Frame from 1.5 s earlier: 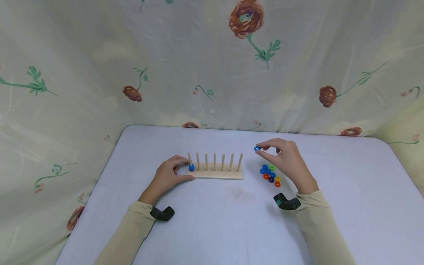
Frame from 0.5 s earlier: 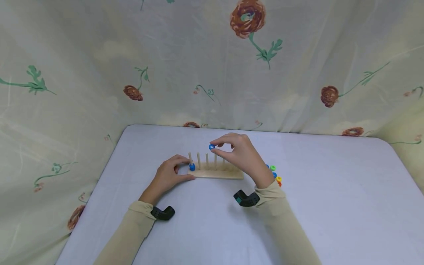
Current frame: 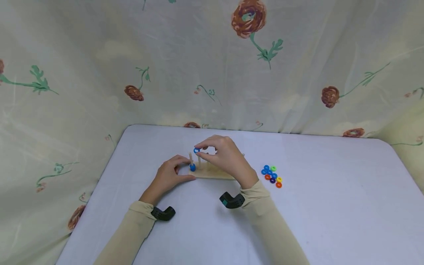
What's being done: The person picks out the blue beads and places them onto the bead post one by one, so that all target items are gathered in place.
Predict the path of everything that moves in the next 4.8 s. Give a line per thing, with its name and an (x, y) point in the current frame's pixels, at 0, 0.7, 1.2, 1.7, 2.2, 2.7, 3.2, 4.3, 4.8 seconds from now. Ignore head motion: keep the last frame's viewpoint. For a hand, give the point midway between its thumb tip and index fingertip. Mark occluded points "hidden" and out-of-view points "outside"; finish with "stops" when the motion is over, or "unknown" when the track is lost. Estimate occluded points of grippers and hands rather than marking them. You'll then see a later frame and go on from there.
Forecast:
blue ring bead: (197, 150) (190, 153) (192, 165) stops
right hand: (201, 150) (195, 152) (195, 151) (196, 151) (201, 148) (220, 146) (245, 149) (277, 170) (275, 175)

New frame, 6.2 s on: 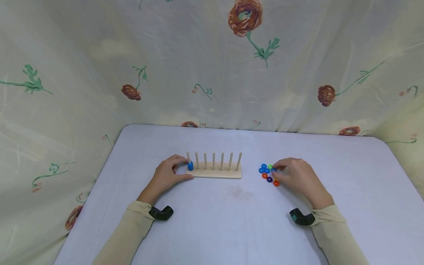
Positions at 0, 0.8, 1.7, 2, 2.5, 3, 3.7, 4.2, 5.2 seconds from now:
blue ring bead: (273, 170) (271, 169) (260, 156) (245, 151) (224, 149) (202, 150) (188, 151) (188, 152) (190, 163)
right hand: (273, 169) (272, 168) (260, 156) (247, 152) (227, 149) (206, 151) (194, 151) (192, 151) (194, 148)

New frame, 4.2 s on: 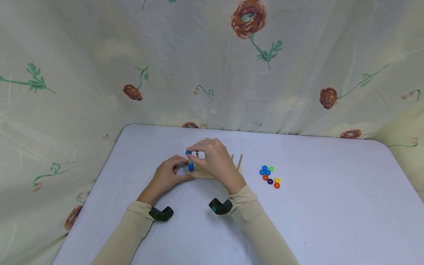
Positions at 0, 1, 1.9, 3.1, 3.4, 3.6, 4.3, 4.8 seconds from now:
blue ring bead: (189, 152) (191, 164) stops
right hand: (193, 152) (196, 150) (218, 143) (261, 157) (269, 167) (271, 170) stops

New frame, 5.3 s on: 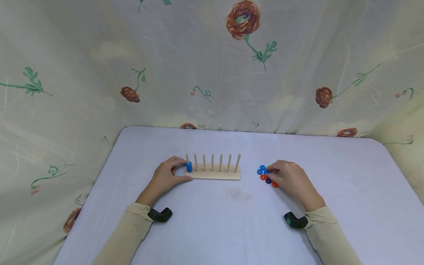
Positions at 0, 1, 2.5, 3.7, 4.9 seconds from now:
blue ring bead: (266, 172) (268, 169) (245, 147) (189, 152) (189, 162)
right hand: (268, 171) (269, 170) (246, 149) (194, 151) (191, 151)

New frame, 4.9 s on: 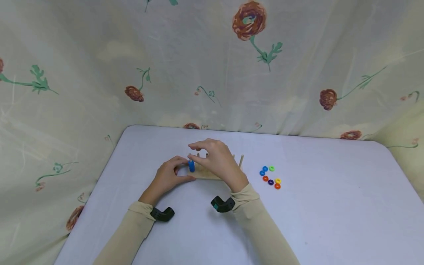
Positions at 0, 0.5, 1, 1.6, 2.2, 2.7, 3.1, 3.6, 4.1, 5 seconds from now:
right hand: (195, 151) (197, 149) (207, 146) (232, 144) (255, 153) (267, 162) stops

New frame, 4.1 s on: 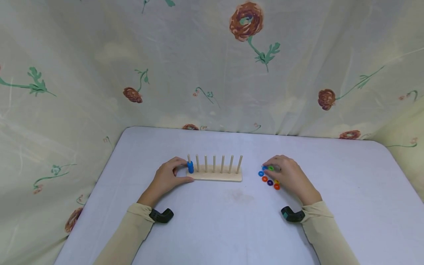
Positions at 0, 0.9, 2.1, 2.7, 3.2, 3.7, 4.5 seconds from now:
blue ring bead: (265, 167) (265, 165) (250, 153) (232, 147) (205, 152) (190, 154) (188, 155)
right hand: (265, 167) (265, 165) (251, 154) (233, 148) (210, 151) (196, 153) (193, 154)

